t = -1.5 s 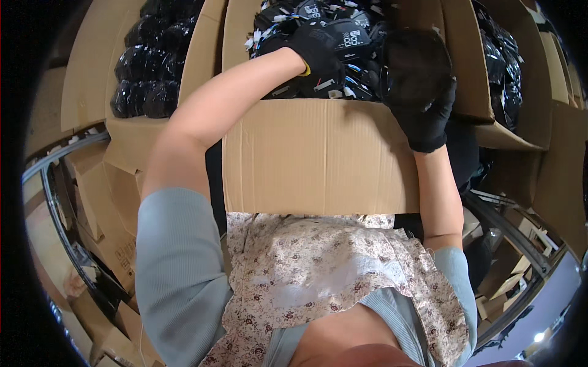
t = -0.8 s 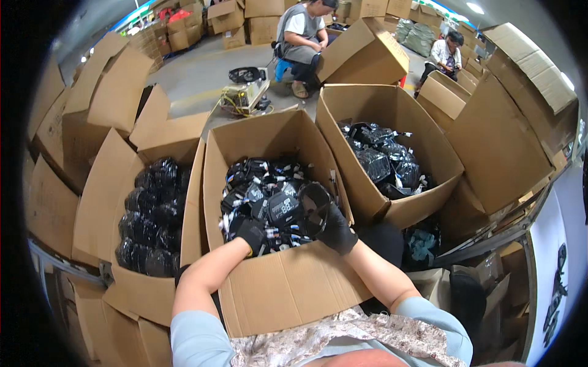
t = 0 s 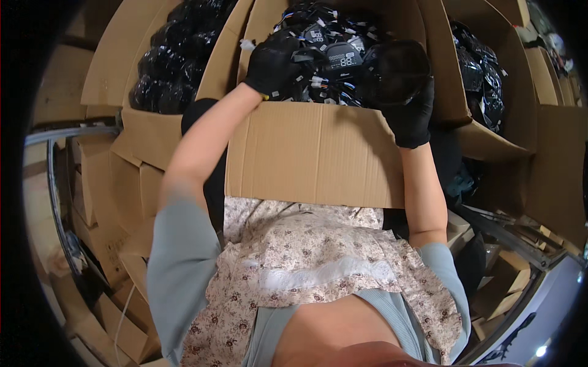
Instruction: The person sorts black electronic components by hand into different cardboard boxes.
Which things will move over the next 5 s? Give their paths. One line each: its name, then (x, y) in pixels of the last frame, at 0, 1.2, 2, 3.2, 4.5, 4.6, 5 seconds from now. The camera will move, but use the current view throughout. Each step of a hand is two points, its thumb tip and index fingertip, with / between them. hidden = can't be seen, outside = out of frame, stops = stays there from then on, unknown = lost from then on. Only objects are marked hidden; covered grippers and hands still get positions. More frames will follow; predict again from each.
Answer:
film-wrapped tinted plastic cover: (396, 73) (364, 111) (366, 111) (348, 109) (350, 91) (341, 97) (344, 93)
black display unit with wires: (305, 61) (329, 104) (339, 94) (339, 96) (340, 75) (337, 82) (344, 79)
left hand: (304, 63)/(308, 49) (310, 108)/(315, 93) (320, 122)/(318, 95) (332, 131)/(325, 120) (338, 86)/(335, 54) (334, 86)/(333, 62) (331, 81)/(328, 66)
right hand: (433, 79)/(410, 53) (341, 144)/(384, 86) (339, 146)/(384, 87) (336, 138)/(375, 88) (364, 91)/(376, 67) (364, 92)/(367, 73) (363, 86)/(373, 66)

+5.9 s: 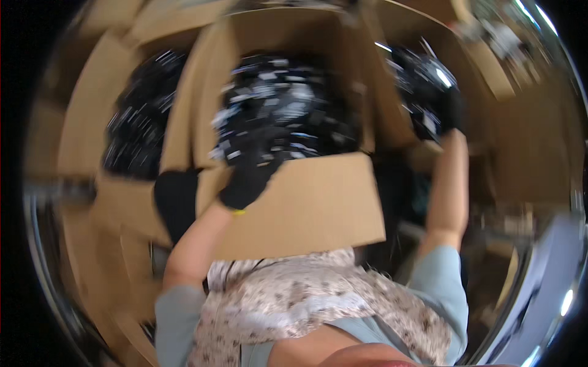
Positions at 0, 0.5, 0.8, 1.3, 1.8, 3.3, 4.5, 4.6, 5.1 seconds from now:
large stack of film-wrapped dark covers: hidden hidden hidden (159, 105) (167, 96) (235, 190) (285, 241) (284, 239) (290, 224)
left hand: (283, 155)/(279, 134) (211, 160)/(210, 152) (159, 136)/(153, 125) (187, 85)/(183, 82) (193, 90)/(192, 83) (221, 193)/(212, 163) (267, 228)/(270, 191) (261, 229)/(262, 191) (185, 198)/(197, 178)
right hand: (415, 70)/(409, 63) (422, 95)/(422, 34) (308, 22)/outside (270, 92)/(262, 78) (264, 140)/(263, 132) (332, 157)/(293, 153) (319, 222)/(321, 193) (322, 216)/(325, 188) (330, 211)/(333, 178)

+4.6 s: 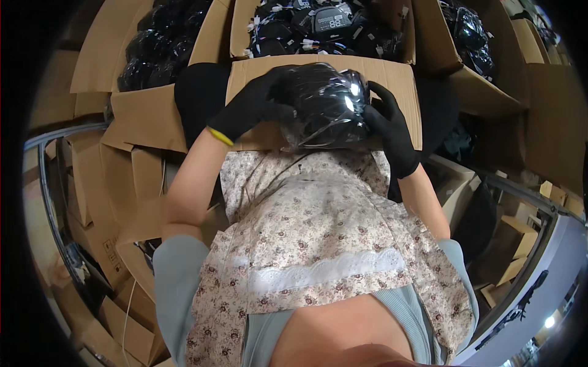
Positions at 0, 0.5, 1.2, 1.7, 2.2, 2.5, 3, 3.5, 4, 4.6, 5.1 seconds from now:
large stack of film-wrapped dark covers: (328, 107) (335, 96) (335, 110) (319, 121) (303, 132) stops
small stack of film-wrapped dark covers: hidden (251, 70) (292, 122) (291, 105) (309, 33) (337, 46) (348, 81) (355, 90) (367, 113) stops
film-wrapped tinted plastic cover: hidden hidden hidden hidden hidden hidden hidden (358, 80) (382, 29) (367, 53) outside
black display unit with wires: hidden hidden hidden hidden hidden hidden hidden hidden hidden (328, 19) outside
left hand: (295, 113)/(299, 78) (211, 83)/(227, 66) (259, 121)/(281, 100) (235, 107)/(268, 82) (303, 51)/(297, 30) (349, 94)/(357, 69) (332, 125)/(326, 112) (322, 89)/(328, 72) (323, 75)/(330, 69) (328, 37)/(333, 25) outside
right hand: (364, 107)/(367, 85) (374, 101)/(377, 75) (365, 101)/(353, 78) (312, 88)/(289, 84) (372, 45)/(375, 27) (335, 86)/(369, 11) (348, 108)/(364, 54) (358, 115)/(375, 67) (425, 37)/(389, 15) (379, 56)/(368, 36) (418, 8)/outside

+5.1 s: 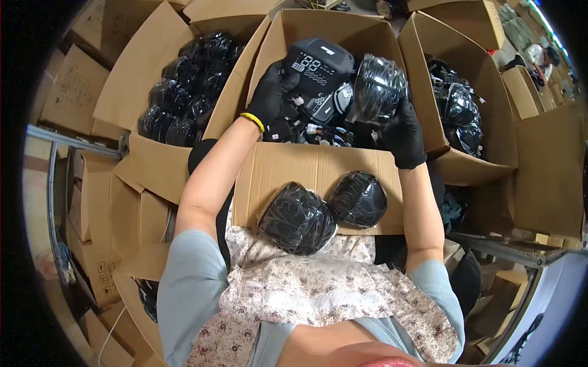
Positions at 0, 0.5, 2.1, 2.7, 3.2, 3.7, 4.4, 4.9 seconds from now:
film-wrapped tinted plastic cover: (378, 90) (346, 118) (345, 118) (351, 119) (348, 119) (350, 120) (352, 123) (365, 120)
black display unit with wires: (318, 65) (327, 112) (324, 107) (329, 112) (329, 111) (327, 112) (327, 104) (332, 106)
left hand: (301, 75)/(298, 64) (317, 102)/(321, 100) (305, 117)/(309, 91) (312, 116)/(318, 96) (314, 114)/(319, 95) (308, 120)/(310, 106) (309, 117)/(313, 100) (315, 122)/(315, 106)
right hand: (406, 102)/(388, 87) (372, 126)/(364, 107) (369, 133)/(365, 108) (383, 126)/(373, 109) (380, 127)/(370, 111) (384, 124)/(370, 106) (384, 127)/(372, 110) (394, 119)/(371, 103)

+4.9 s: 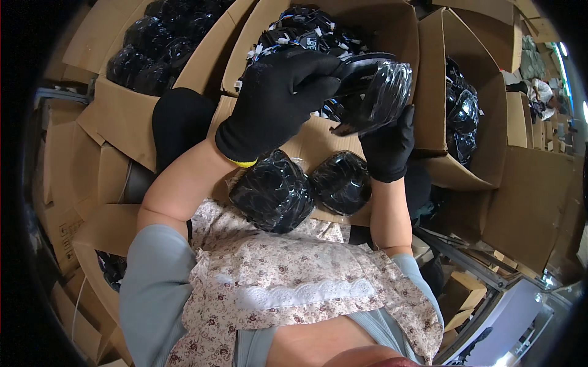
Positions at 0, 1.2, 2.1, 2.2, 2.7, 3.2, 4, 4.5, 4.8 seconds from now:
film-wrapped tinted plastic cover: (378, 98) (378, 100) (366, 85) (364, 84) (369, 80) (381, 89) (369, 90) (366, 103) (361, 106)
black display unit with wires: (360, 75) (359, 70) (362, 53) (361, 53) (363, 56) (362, 64) (358, 75) (364, 93) (364, 93)
left hand: (332, 87)/(337, 69) (330, 84)/(337, 69) (348, 72)/(346, 43) (348, 74)/(347, 45) (343, 88)/(354, 57) (337, 89)/(348, 61) (351, 100)/(352, 75) (341, 112)/(333, 82) (342, 111)/(334, 80)
right hand: (411, 108)/(389, 81) (412, 111)/(401, 90) (335, 114)/(392, 70) (335, 115)/(389, 70) (332, 114)/(390, 65) (352, 122)/(397, 76) (344, 125)/(384, 81) (402, 109)/(410, 86) (390, 108)/(391, 99)

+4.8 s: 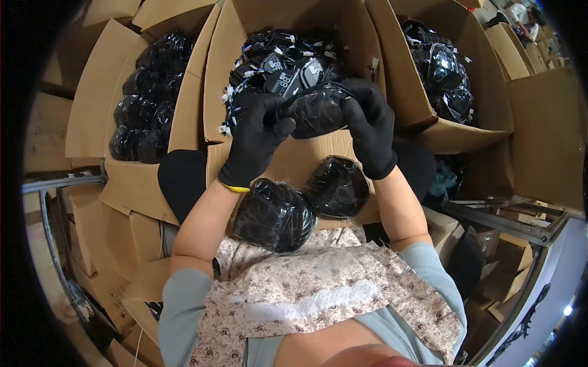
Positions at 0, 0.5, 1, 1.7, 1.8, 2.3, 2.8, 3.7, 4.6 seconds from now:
film-wrapped tinted plastic cover: (315, 111) (316, 86) (314, 99) (316, 92) (317, 94) (320, 102) (318, 93) (309, 88) (319, 110)
black display unit with wires: (312, 98) (315, 77) (313, 87) (319, 85) (320, 86) (329, 84) (317, 84) (308, 90) (332, 87)
left hand: (298, 124)/(284, 98) (276, 84)/(285, 65) (314, 98)/(316, 70) (315, 92)/(310, 65) (317, 98)/(315, 76) (306, 105)/(294, 93) (309, 100)/(298, 76) (267, 68)/(284, 71) (287, 113)/(292, 97)
right hand: (343, 101)/(342, 91) (357, 85)/(354, 66) (331, 99)/(329, 81) (312, 108)/(328, 77) (310, 112)/(325, 77) (333, 111)/(360, 56) (347, 84)/(342, 80) (350, 85)/(332, 79) (378, 87)/(320, 67)

